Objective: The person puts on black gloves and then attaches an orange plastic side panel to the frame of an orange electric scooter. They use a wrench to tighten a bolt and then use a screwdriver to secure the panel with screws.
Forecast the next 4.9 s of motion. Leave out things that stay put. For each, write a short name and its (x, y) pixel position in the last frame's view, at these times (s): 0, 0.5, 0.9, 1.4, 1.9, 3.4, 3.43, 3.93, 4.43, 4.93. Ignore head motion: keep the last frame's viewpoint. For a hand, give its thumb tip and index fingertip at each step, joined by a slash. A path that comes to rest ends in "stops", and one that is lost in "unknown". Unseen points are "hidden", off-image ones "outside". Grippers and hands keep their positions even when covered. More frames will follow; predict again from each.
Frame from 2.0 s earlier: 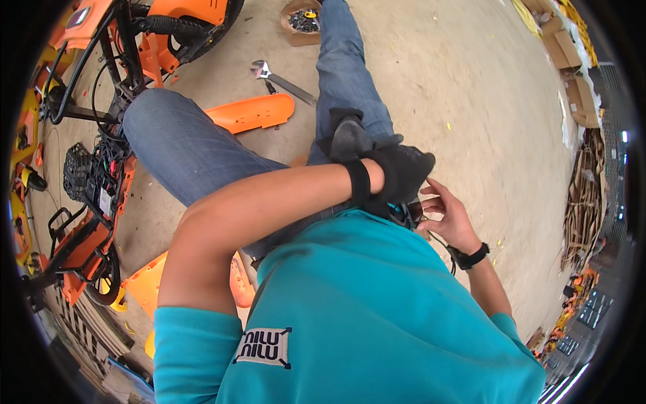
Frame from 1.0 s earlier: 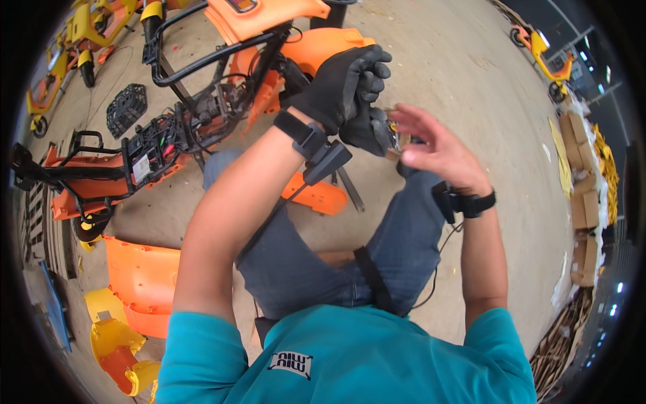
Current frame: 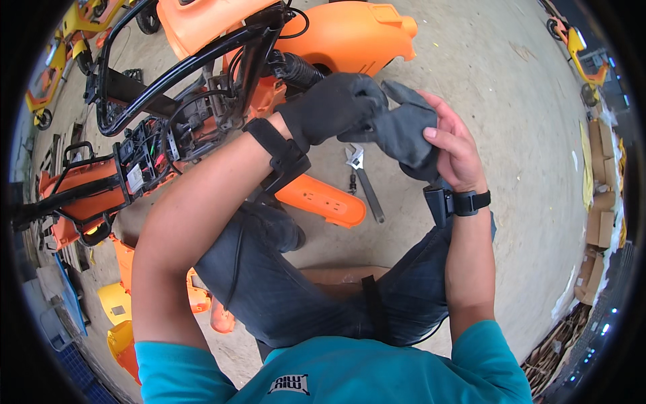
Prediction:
black and grey work glove: (407, 133) (423, 104) (441, 142) (433, 148) (428, 149) (397, 155) (394, 151) (389, 139) (392, 136) (376, 131)
left hand: (378, 102)/(381, 104) (354, 65)/(364, 64) (389, 120)/(391, 119) (411, 130)/(405, 146) (405, 148)/(404, 151) (389, 141)/(389, 135) (387, 137)/(386, 132) (381, 125)/(378, 118) (382, 133)/(373, 123) (375, 128)/(371, 124)
right hand: (427, 125)/(414, 95) (459, 116)/(457, 107) (466, 124)/(455, 113) (461, 128)/(452, 116) (453, 127)/(445, 116) (436, 126)/(424, 113) (440, 122)/(426, 110) (428, 123)/(420, 117) (403, 129)/(404, 119) (373, 157)/(371, 157)

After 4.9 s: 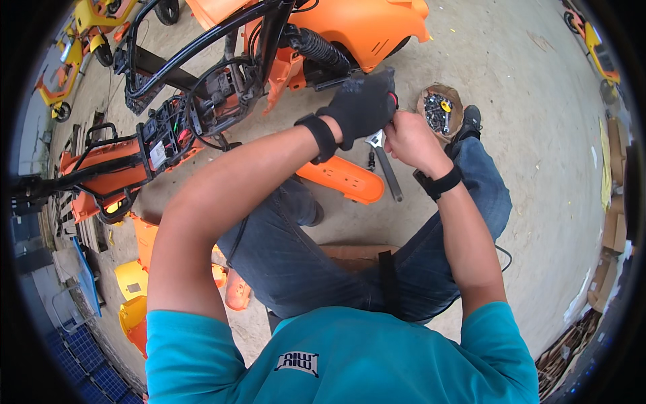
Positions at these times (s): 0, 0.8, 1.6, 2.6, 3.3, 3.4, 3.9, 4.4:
black and grey work glove: (390, 101) (409, 92) (409, 83) (421, 77) (419, 78) (413, 81) (423, 74) (416, 68)
left hand: (388, 97)/(385, 94) (404, 128)/(404, 115) (404, 132)/(401, 122) (413, 144)/(397, 137) (388, 63)/(382, 56) (389, 65)/(385, 55) (389, 63)/(382, 57) (416, 115)/(417, 102)
right hand: (388, 126)/(386, 127) (407, 98)/(405, 86) (411, 94)/(406, 84) (422, 76)/(415, 63) (426, 73)/(408, 63) (422, 78)/(404, 69) (437, 70)/(416, 55) (438, 66)/(418, 43)

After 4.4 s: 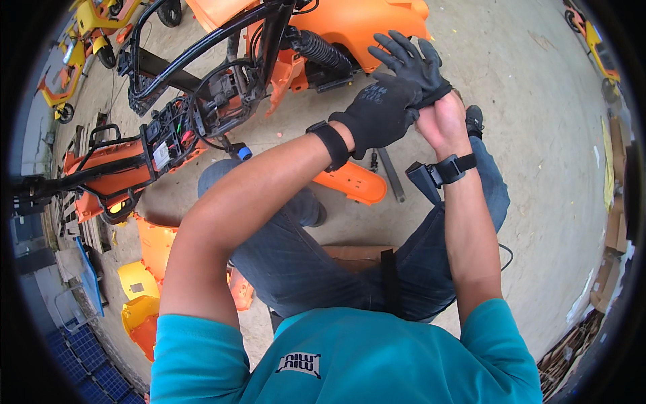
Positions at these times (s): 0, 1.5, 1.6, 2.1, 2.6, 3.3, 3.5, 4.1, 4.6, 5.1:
black and grey work glove: (416, 69) (400, 105) (400, 106) hidden hidden hidden hidden (408, 90) (417, 89) (426, 88)
left hand: (417, 115)/(418, 102) (380, 110)/(385, 99) (378, 112)/(383, 101) (404, 117)/(407, 112) (416, 123)/(417, 110) (390, 111)/(398, 100) (393, 112)/(394, 101) (393, 107)/(402, 82) (405, 133)/(403, 130) (413, 131)/(412, 123)
right hand: (438, 67)/(418, 44) (380, 128)/(374, 121) (380, 130)/(373, 124) (377, 119)/(368, 115) (385, 113)/(381, 104) (369, 123)/(366, 109) (367, 126)/(363, 112) (376, 94)/(383, 71) (410, 74)/(404, 62) (413, 66)/(414, 47)

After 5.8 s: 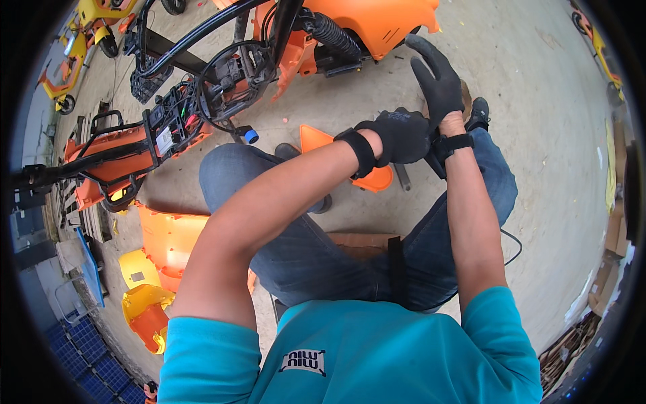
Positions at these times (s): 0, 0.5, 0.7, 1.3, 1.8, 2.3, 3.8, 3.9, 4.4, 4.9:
black and grey work glove: (439, 83) (463, 89) (453, 88) (437, 95) (418, 96) hidden hidden hidden hidden hidden
left hand: (423, 143)/(424, 135) (454, 99)/(459, 74) (451, 118)/(454, 100) (426, 107)/(424, 101) (434, 133)/(431, 126) (413, 118)/(417, 111) (412, 136)/(412, 128) (413, 139)/(414, 130) (416, 144)/(421, 135) (414, 151)/(418, 144)
right hand: (417, 61)/(415, 45) (424, 65)/(434, 43) (415, 85)/(420, 61) (409, 94)/(410, 78) (391, 101)/(399, 82) (386, 114)/(387, 102) (368, 126)/(369, 104) (367, 127)/(368, 104) (364, 147)/(367, 120) (356, 154)/(355, 121)

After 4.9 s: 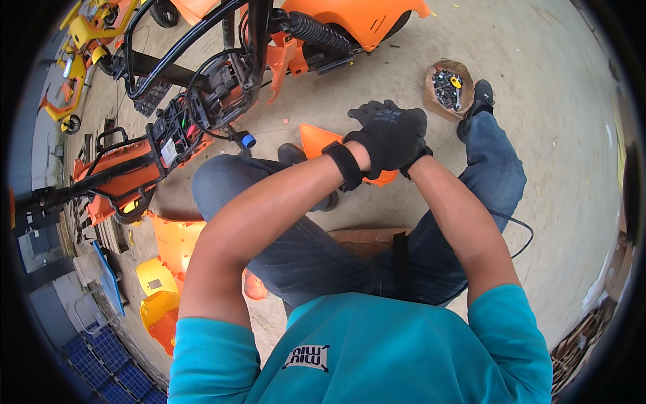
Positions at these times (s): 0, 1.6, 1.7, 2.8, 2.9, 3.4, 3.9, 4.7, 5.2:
long orange plastic side panel: (322, 140) (349, 156) (350, 156) (356, 107) (363, 102) (357, 91) (349, 103) (352, 96) (352, 94)
left hand: (413, 141)/(417, 133) (349, 74)/(344, 70) (348, 77)/(343, 72) (328, 105)/(337, 91) (337, 103)/(345, 91) (347, 94)/(350, 85) (344, 113)/(342, 98) (349, 102)/(348, 85) (360, 89)/(357, 72)
right hand: (357, 149)/(353, 115) (385, 169)/(396, 175) (382, 176)/(393, 178) (411, 102)/(406, 110) (418, 94)/(414, 103) (392, 151)/(394, 152) (384, 154)/(391, 150) (386, 133)/(392, 133) (405, 81)/(407, 80)

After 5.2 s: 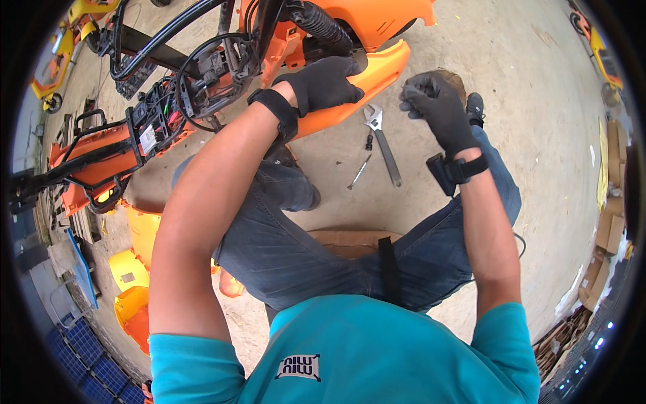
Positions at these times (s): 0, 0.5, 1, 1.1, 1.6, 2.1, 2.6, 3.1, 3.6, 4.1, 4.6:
long orange plastic side panel: (351, 96) (360, 95) (357, 101) (360, 105) (371, 114) (374, 108) (373, 108) (373, 108) (365, 100) stops
small dark screw: (407, 89) (391, 84) (389, 84) (391, 86) (390, 105) (389, 103) (388, 103) (385, 105) (377, 103) (381, 99) hidden
left hand: (358, 92)/(356, 72) (370, 86)/(371, 74) (371, 89)/(374, 72) (372, 95)/(376, 73) (383, 107)/(383, 91) (383, 107)/(379, 92) (383, 106)/(380, 89) (378, 107)/(379, 90) (361, 104)/(368, 86) (359, 105)/(367, 84) (355, 100)/(364, 79)
right hand: (407, 89)/(407, 87) (397, 92)/(397, 87) (395, 93)/(398, 90) (394, 94)/(398, 91) (396, 98)/(396, 97) (396, 95)/(396, 96) (397, 94)/(395, 94) (395, 96)/(394, 96) (384, 100)/(387, 101) (386, 96)/(394, 99) (401, 82)/(408, 82)

